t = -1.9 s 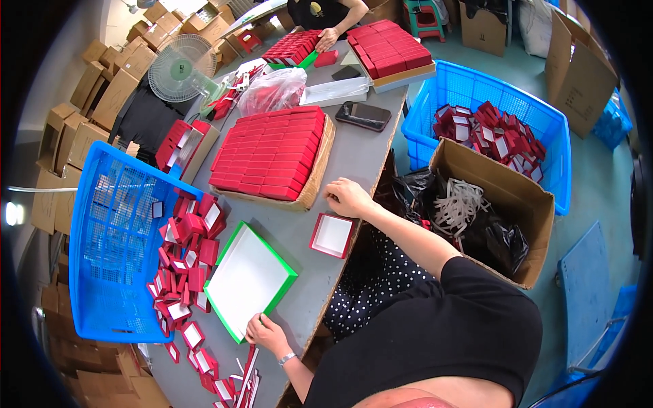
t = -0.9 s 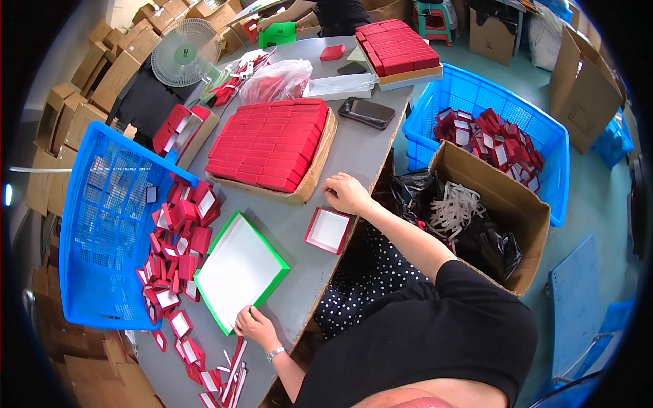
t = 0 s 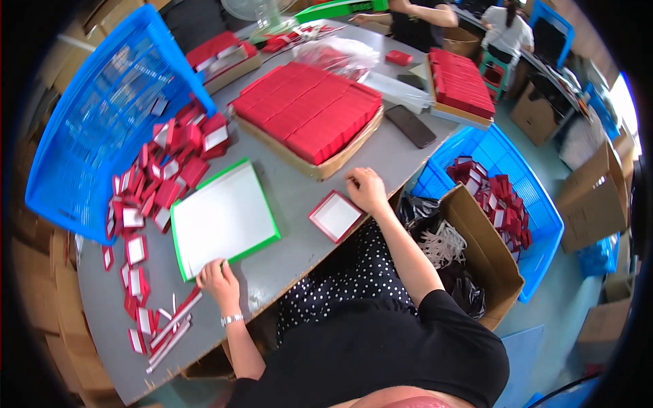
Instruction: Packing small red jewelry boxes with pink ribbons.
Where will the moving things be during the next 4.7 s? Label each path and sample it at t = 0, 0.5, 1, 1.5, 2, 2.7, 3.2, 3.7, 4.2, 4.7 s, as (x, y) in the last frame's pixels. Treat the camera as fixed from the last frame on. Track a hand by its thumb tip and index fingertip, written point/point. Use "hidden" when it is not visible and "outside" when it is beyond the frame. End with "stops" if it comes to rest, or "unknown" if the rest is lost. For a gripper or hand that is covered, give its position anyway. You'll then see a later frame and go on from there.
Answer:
green tray marked S08: (342, 8) (342, 8) (312, 99) (224, 239) stops
left hand: (224, 263)/(222, 262) (221, 260)/(219, 258) (226, 266)/(224, 265) (251, 287)/(237, 279) (248, 285)/(237, 280) (246, 286)/(235, 281) (247, 284)/(237, 279) (252, 286)/(241, 281) (246, 288)/(234, 283) unknown
right hand: (351, 182)/(349, 178) (349, 177)/(347, 173) (309, 128)/(305, 120) (240, 282)/(235, 274) (324, 182)/(323, 170) (321, 177)/(321, 161) (325, 176)/(323, 160) (330, 175)/(327, 160) (322, 175)/(318, 161) (325, 175)/(321, 160)

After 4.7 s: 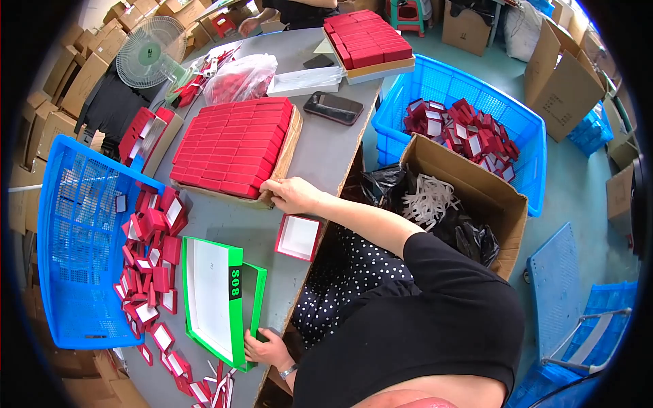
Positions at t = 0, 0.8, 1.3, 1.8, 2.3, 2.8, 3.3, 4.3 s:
cardboard tray of red boxes: (236, 149) (236, 149) (236, 149) (236, 149) (236, 149) (236, 149) (240, 158) (275, 163)
right hand: (275, 200)/(265, 188) (277, 197)/(267, 187) (277, 197)/(267, 187) (278, 196)/(268, 187) (274, 200)/(267, 185) (302, 176)/(308, 169) (303, 141)/(304, 143) (350, 151)/(348, 153)

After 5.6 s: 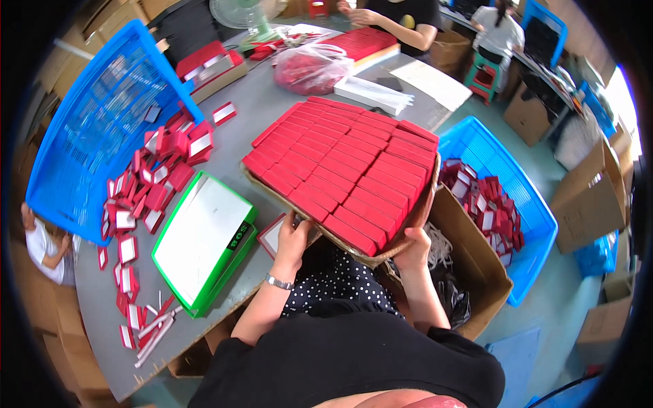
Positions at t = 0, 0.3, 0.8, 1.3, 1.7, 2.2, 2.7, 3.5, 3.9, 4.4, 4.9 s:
cardboard tray of red boxes: (342, 173) (361, 160) (470, 101) (464, 93) (439, 78) (430, 79) stops
open square red box with white inside: (272, 237) (272, 237) (272, 237) (272, 237) (272, 237) (272, 237) (272, 237) (272, 237) (279, 226) stops
left hand: (309, 219)/(304, 206) (319, 209)/(311, 190) (387, 202)/(368, 171) (384, 206)/(368, 172) (384, 205)/(367, 173) (382, 202)/(367, 169) (399, 219)/(389, 192) (325, 244)/(313, 219) (318, 236)/(312, 218) (318, 233)/(313, 215) (307, 232)/(303, 213)
right hand: (411, 230)/(405, 202) (421, 230)/(416, 196) (499, 178)/(500, 159) (487, 138)/(487, 132) (460, 111)/(455, 111) (472, 118)/(480, 118) (355, 65)/(350, 48) (311, 154)/(307, 133) (222, 99)/(210, 76) (304, 175)/(300, 160) (269, 158)/(256, 130)

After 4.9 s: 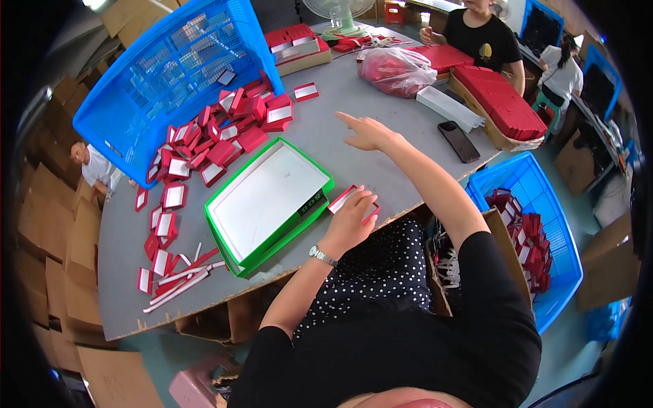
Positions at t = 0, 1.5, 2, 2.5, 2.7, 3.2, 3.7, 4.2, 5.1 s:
green tray with white inside: (288, 235) (288, 235) (288, 235) (288, 235) (288, 235) (288, 235) (288, 235) (301, 211) (309, 208)
green tray marked S08: (268, 202) (268, 202) (268, 202) (268, 202) (268, 202) (268, 198) (169, 210) (112, 287) (127, 291)
open square red box with white inside: (352, 204) (363, 199) (363, 199) (363, 199) (363, 199) (348, 207) (391, 180) stops
left hand: (374, 216)/(375, 198) (114, 294)/(95, 247) (526, 210)/outside (319, 308)/(300, 258) (251, 212)/(251, 190) (268, 244)/(261, 238) (172, 254)/(166, 254) (122, 308)/(118, 308) (166, 288)/(153, 277)
right hand: (348, 141)/(340, 113) (461, 314)/(460, 321) (488, 216)/(489, 221) (440, 95)/(429, 75) (447, 100)/(444, 99) (362, 229)/(353, 210) (320, 228)/(303, 204) (352, 234)/(348, 227) (360, 239)/(358, 229)

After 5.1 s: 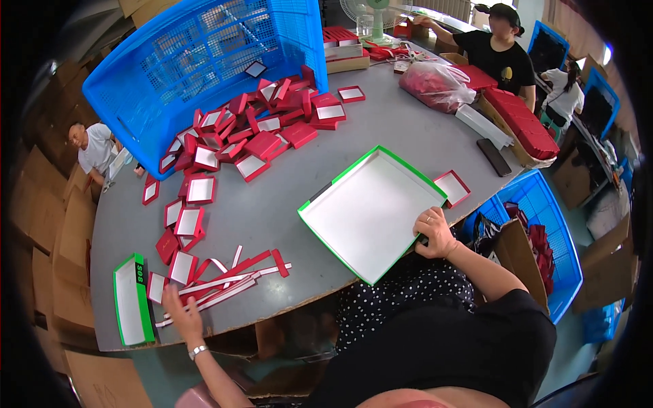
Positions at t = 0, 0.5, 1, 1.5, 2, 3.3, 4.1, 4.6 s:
green tray with white inside: (371, 212) (380, 217) (380, 218) (380, 218) (383, 212) (383, 209) (397, 201) (403, 204)
bunch of red and white ribbon strips: (225, 286) (220, 294) (244, 291) (245, 290) (245, 290) (245, 282) (251, 280) (251, 280)
short red ribbon piece: (280, 262) (280, 262) (280, 262) (308, 238) (280, 228) (276, 213) stops
left hand: (186, 300)/(170, 287) (239, 288)/(226, 277) (275, 270)/(261, 263) (314, 244)/(302, 234) (286, 227)/(281, 221) (267, 272)/(252, 259) (347, 250)/(340, 222) (310, 237)/(304, 234)
right hand: (419, 244)/(419, 234) (415, 243)/(415, 233) (418, 239)/(414, 230) (421, 240)/(418, 232) (417, 244)/(415, 234) (424, 231)/(421, 221) (450, 191)/(450, 188) (439, 217)/(437, 218)

